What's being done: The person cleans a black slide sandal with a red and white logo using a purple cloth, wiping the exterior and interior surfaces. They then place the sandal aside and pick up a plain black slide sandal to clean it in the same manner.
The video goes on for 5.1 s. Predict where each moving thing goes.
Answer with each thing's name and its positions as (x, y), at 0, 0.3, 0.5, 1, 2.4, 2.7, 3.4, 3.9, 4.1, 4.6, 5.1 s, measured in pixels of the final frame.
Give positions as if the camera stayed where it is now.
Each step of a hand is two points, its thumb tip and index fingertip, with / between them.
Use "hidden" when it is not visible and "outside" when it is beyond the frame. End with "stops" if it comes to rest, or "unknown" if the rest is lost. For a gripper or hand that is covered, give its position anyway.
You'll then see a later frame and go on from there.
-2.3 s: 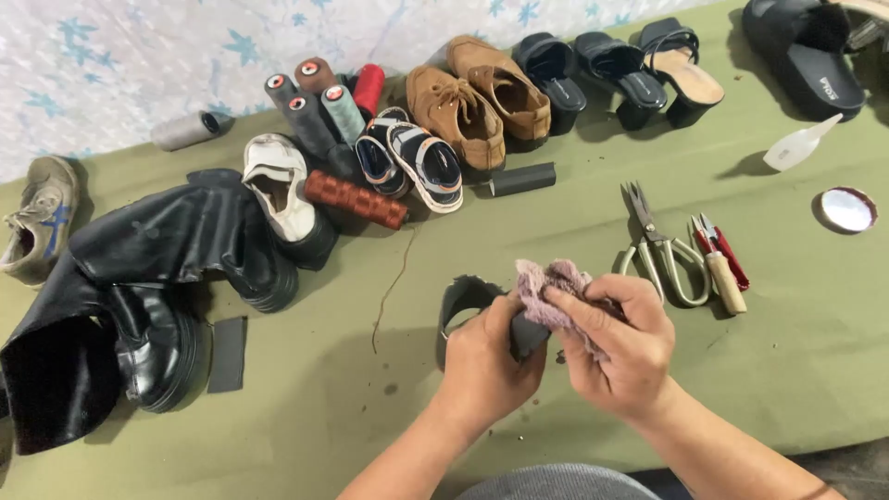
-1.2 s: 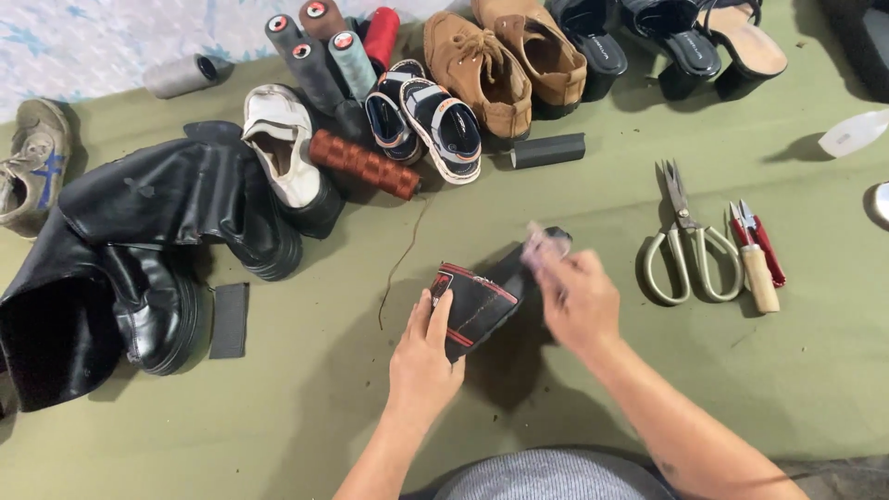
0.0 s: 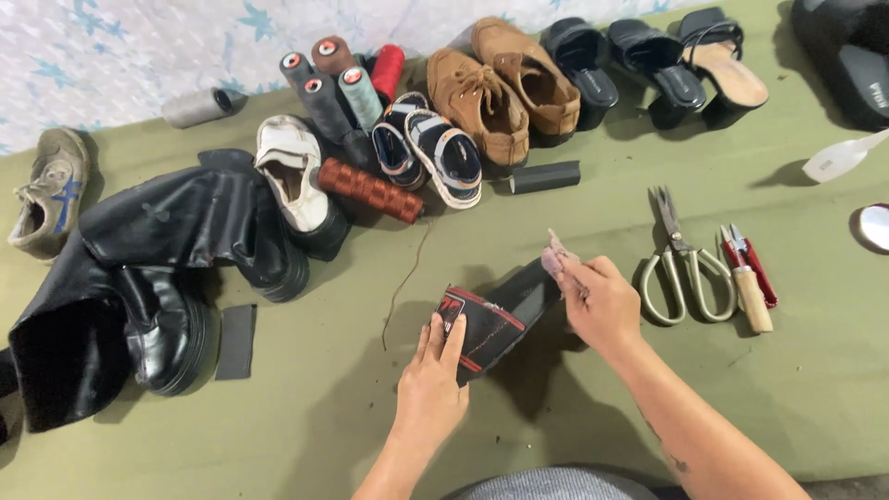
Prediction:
black slide sandal with red and white logo: (503, 314) (498, 318) (502, 315) (502, 315) (497, 314) (497, 312) (500, 317) (516, 311) (536, 316) (554, 307) (549, 339)
purple cloth: (560, 264) (526, 299) (569, 264) (560, 275) (551, 271) (543, 277) (564, 271) (580, 282) (596, 288) (521, 377) (610, 280)
left hand: (457, 386)/(459, 320) (454, 384)/(459, 322) (454, 385)/(460, 324) (455, 382)/(460, 324) (456, 382)/(457, 319) (455, 382)/(457, 318) (455, 381)/(459, 319) (448, 368)/(475, 344) (455, 370)/(485, 352) (546, 386)/(521, 305) (498, 376)/(502, 345)
right hand: (562, 282)/(553, 267) (539, 321)/(522, 307) (578, 277)/(571, 260) (569, 287)/(563, 272) (561, 287)/(554, 275) (551, 301)/(538, 278) (568, 276)/(565, 264) (610, 241)/(589, 224) (604, 277)/(589, 241) (556, 390)/(547, 379) (635, 267)/(627, 256)

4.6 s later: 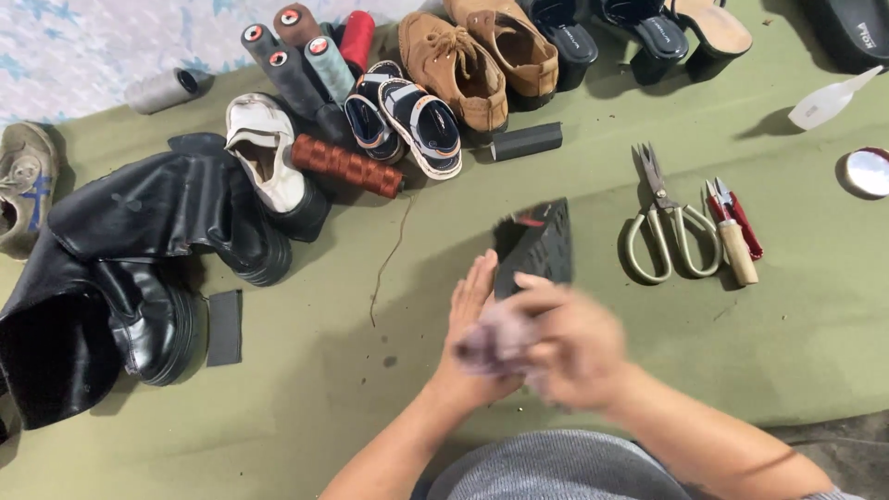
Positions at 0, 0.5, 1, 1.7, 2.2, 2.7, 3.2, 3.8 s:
black slide sandal with red and white logo: (531, 271) (533, 305) (504, 287) (496, 284) (498, 282) stops
purple cloth: (497, 342) (591, 242) (596, 229) (498, 283) (500, 283) (507, 285) (498, 303) (500, 312)
left hand: (529, 351)/(500, 272) (483, 344)/(487, 314) (479, 370)/(468, 326) (473, 369)/(461, 327) (475, 367)/(460, 323) (471, 364)/(461, 321) (470, 369)/(463, 321) (469, 365)/(468, 315)
right hand: (531, 352)/(524, 343) (615, 227)/(607, 216) (611, 222)/(613, 200) (525, 315)/(501, 295) (539, 319)/(480, 291) (541, 313)/(508, 304) (528, 322)/(478, 309) (512, 331)/(503, 323)

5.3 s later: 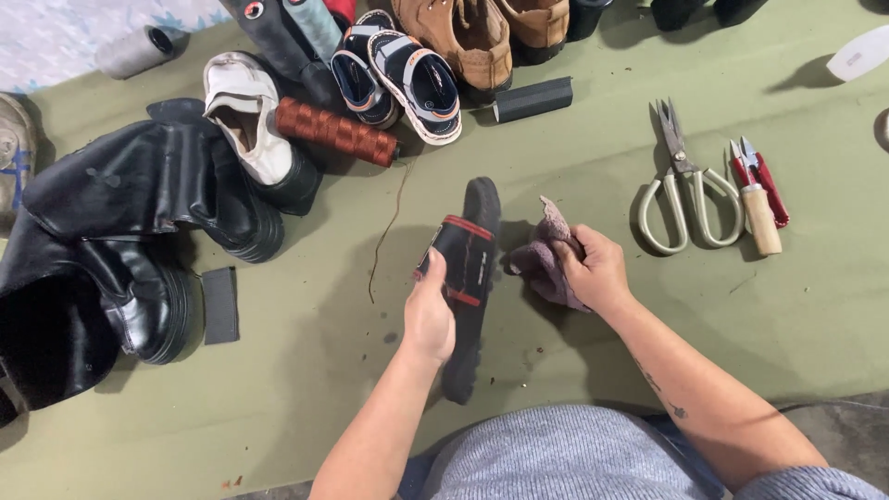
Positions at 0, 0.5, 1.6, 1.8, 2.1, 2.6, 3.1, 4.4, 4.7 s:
black slide sandal with red and white logo: (467, 285) (474, 288) (472, 320) (473, 331) (475, 283) (469, 269) (467, 260) (492, 242) (497, 242)
purple cloth: (549, 261) (548, 261) (550, 255) (548, 255) (578, 242) (543, 222) (562, 223) (474, 251) (487, 286)
left hand: (435, 253)/(459, 240) (475, 257)/(475, 274) (522, 349)/(512, 321) (517, 368)/(524, 330) (493, 327)/(502, 291) (489, 304)/(489, 285) (508, 287)/(501, 267) (521, 339)/(455, 268) (508, 320)/(450, 262)
right hand: (560, 243)/(560, 246) (555, 246)/(560, 244) (547, 254)/(545, 253) (545, 254)/(552, 259) (576, 234)/(572, 226) (554, 267)/(535, 243) (554, 233)/(554, 201) (498, 286)/(471, 259) (491, 322)/(479, 303)

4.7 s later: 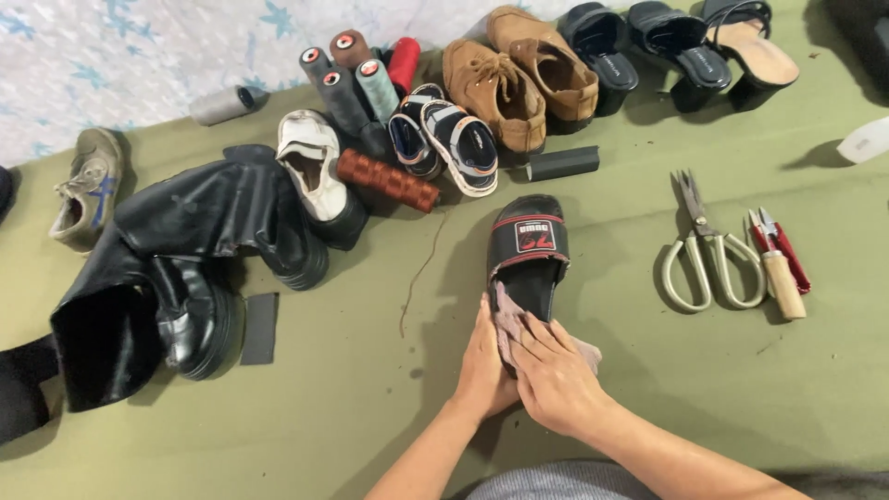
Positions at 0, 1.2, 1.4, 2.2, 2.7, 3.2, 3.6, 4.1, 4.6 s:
purple cloth: (517, 325) (510, 294) (509, 289) (507, 292) (504, 277) (510, 290) (514, 301) (505, 277) hidden
left hand: (535, 362)/(482, 301) (554, 377)/(489, 295) (541, 366)/(494, 297) (538, 362)/(496, 295) (554, 372)/(493, 294) (557, 374)/(491, 291) (537, 367)/(495, 300) (550, 370)/(499, 293) (559, 371)/(497, 296)
right hand: (520, 361)/(509, 341) (516, 277)/(513, 286) (517, 328)/(503, 291) (520, 331)/(500, 292) (505, 299)/(505, 275) (512, 263)/(508, 265) (525, 340)/(504, 297) (515, 308)/(507, 277) (523, 266)/(518, 277)

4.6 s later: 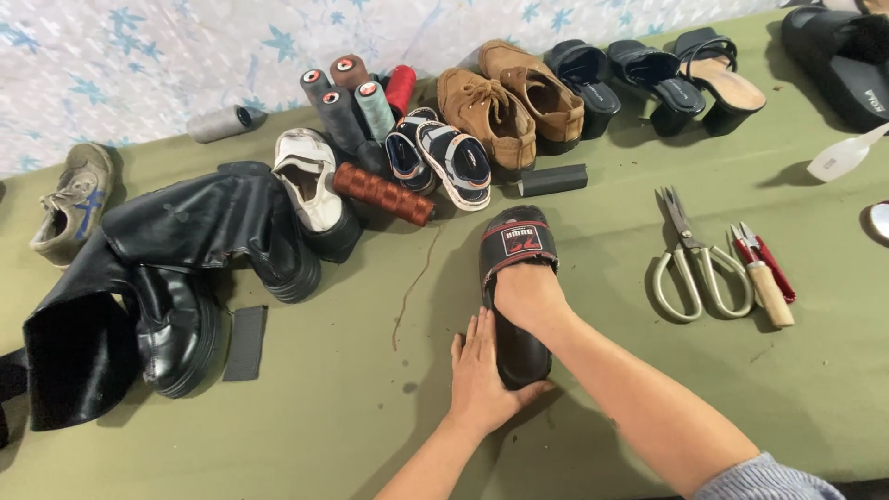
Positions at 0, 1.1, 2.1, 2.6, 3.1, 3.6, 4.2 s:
purple cloth: hidden hidden (515, 316) (574, 298) (509, 302) (574, 288) (512, 327)
left hand: (552, 386)/(488, 311) (551, 387)/(489, 314) (535, 391)/(492, 316) (548, 384)/(488, 310) (547, 382)/(496, 310) (543, 372)/(489, 309) (525, 375)/(490, 314)
right hand: (513, 283)/(508, 294) (529, 289)/(521, 291) (523, 348)/(516, 341) (512, 287)/(510, 291) (519, 320)/(519, 325) (519, 277)/(517, 290) (513, 354)/(506, 347)

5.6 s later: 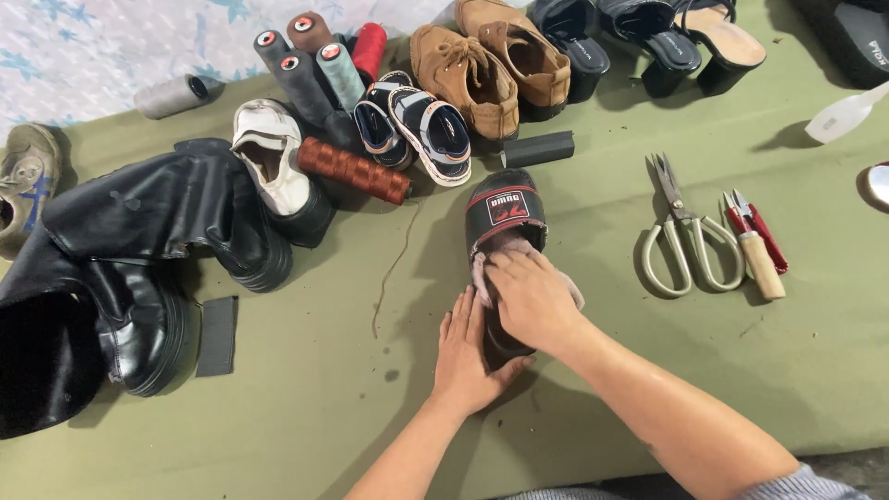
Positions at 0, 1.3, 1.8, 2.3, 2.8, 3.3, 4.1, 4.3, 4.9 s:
black slide sandal with red and white logo: (507, 261) (509, 262) (509, 262) (511, 261) (511, 259) (511, 259) (505, 256) (506, 255) (526, 289)
purple cloth: (495, 268) (565, 267) (570, 260) (511, 304) (479, 266) (473, 336) (581, 304) (583, 298) (604, 301)
left hand: (530, 359)/(481, 293) (535, 364)/(476, 294) (533, 362)/(474, 293) (516, 364)/(473, 294) (528, 357)/(477, 290) (506, 352)/(476, 296) (543, 331)/(525, 272) (564, 270)/(524, 229) (536, 259)/(531, 299)
right hand: (502, 291)/(485, 266) (498, 250)/(498, 253) (510, 257)/(511, 263) (508, 320)/(504, 310) (499, 262)/(487, 246) (506, 344)/(489, 331) (571, 312)/(573, 295) (577, 308)/(577, 294) (602, 298)/(599, 312)

